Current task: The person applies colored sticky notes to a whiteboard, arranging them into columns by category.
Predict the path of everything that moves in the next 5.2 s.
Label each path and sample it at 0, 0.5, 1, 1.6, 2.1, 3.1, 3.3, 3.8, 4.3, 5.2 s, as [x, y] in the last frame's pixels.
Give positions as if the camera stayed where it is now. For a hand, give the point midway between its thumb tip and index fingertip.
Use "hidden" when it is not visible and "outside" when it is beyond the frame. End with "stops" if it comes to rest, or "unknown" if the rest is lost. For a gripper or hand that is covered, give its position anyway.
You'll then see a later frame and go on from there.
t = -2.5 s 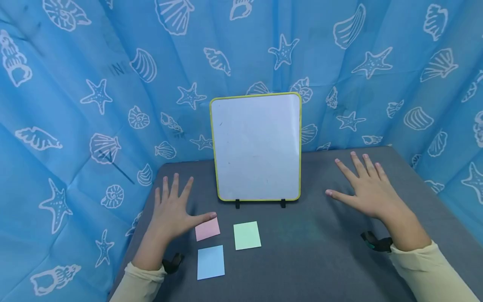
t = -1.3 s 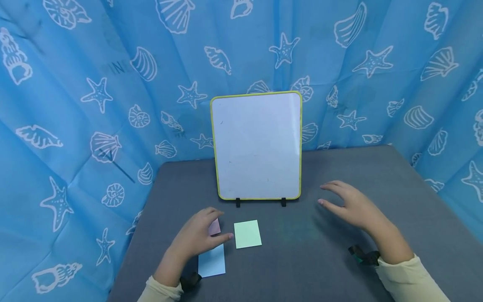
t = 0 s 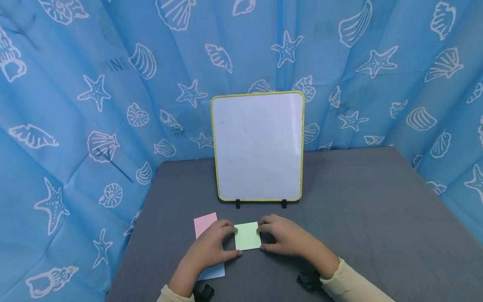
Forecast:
light green sticky note: [248, 236] [248, 236] [248, 236] [247, 235] [246, 233] [245, 231] [244, 230] [245, 229] [245, 229] [247, 223]
left hand: [245, 242] [246, 241] [247, 241] [248, 240] [247, 235] [246, 230] [243, 232] [248, 253] stops
right hand: [263, 240] [259, 240] [258, 240] [258, 240] [257, 237] [255, 235] [256, 233] [256, 232] [256, 232] [260, 226]

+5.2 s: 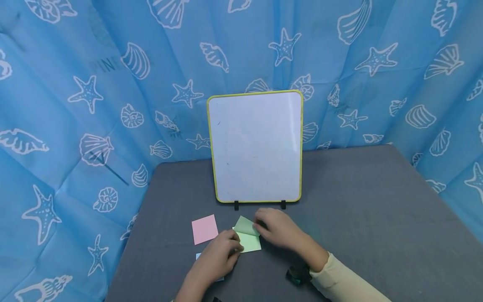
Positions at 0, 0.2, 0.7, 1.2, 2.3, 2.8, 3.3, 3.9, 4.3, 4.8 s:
light green sticky note: [246, 226] [247, 224] [253, 217] [260, 212] [259, 207] [254, 199] [246, 176] [239, 136] [227, 116] [225, 118]
left hand: [247, 252] [247, 252] [247, 252] [247, 253] [246, 254] [244, 255] [245, 253] [223, 227] [222, 215] [217, 206]
right hand: [259, 228] [260, 225] [268, 218] [276, 212] [273, 211] [268, 203] [261, 179] [251, 141] [241, 121] [238, 123]

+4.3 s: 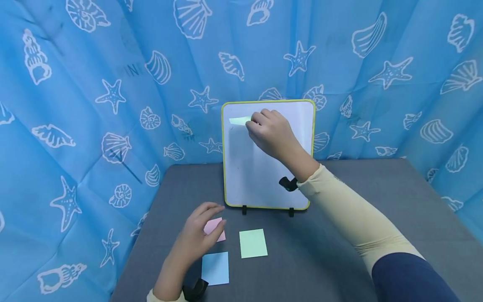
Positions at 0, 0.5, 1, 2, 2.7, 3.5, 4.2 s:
light green sticky note: [241, 121] [238, 123] [238, 127] [240, 129] [240, 129] [238, 131] [244, 130]
left hand: [231, 217] [227, 208] [231, 180] [243, 134] stops
right hand: [254, 127] [250, 129] [249, 134] [248, 140] [247, 139] [249, 141] [268, 142]

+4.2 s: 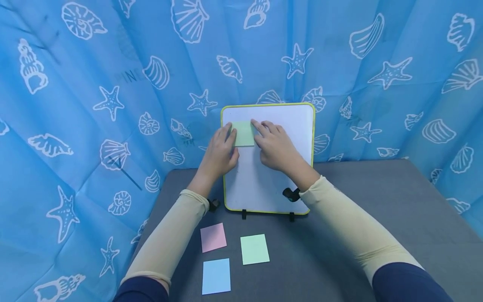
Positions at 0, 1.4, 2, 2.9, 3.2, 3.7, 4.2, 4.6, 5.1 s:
left hand: [241, 138] [245, 211] [259, 251] [259, 253] [258, 251] [258, 249] [255, 248] [260, 263] [256, 264]
right hand: [267, 145] [266, 212] [269, 244] [265, 252] [265, 248] [263, 251] [262, 247] [263, 244] [264, 242]

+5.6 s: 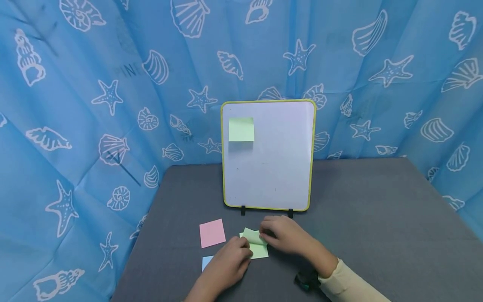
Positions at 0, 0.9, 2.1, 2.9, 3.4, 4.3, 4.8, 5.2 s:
light green sticky note: [254, 236] [257, 228] [275, 205] [279, 166] [273, 152] [269, 119] [267, 119] [268, 124]
left hand: [255, 259] [253, 260] [255, 258] [259, 260] [256, 260] [255, 201] [259, 164] [260, 140]
right hand: [265, 237] [270, 226] [291, 209] [296, 172] [291, 156] [284, 122] [284, 124] [283, 132]

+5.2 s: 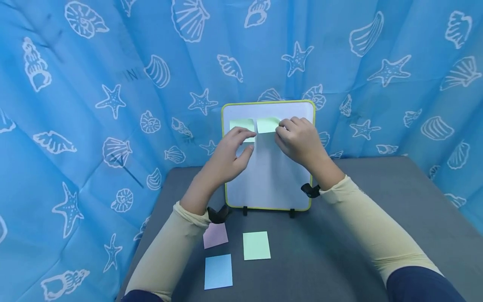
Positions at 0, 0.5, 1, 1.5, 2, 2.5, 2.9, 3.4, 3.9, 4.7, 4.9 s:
left hand: [260, 140] [263, 131] [263, 126] [265, 127] [265, 129] [266, 130] [267, 131] [266, 131] [266, 132] [262, 139] [259, 149]
right hand: [283, 132] [281, 138] [278, 140] [274, 140] [269, 139] [272, 142] [283, 143] [286, 143] [282, 148] [294, 156] [291, 167]

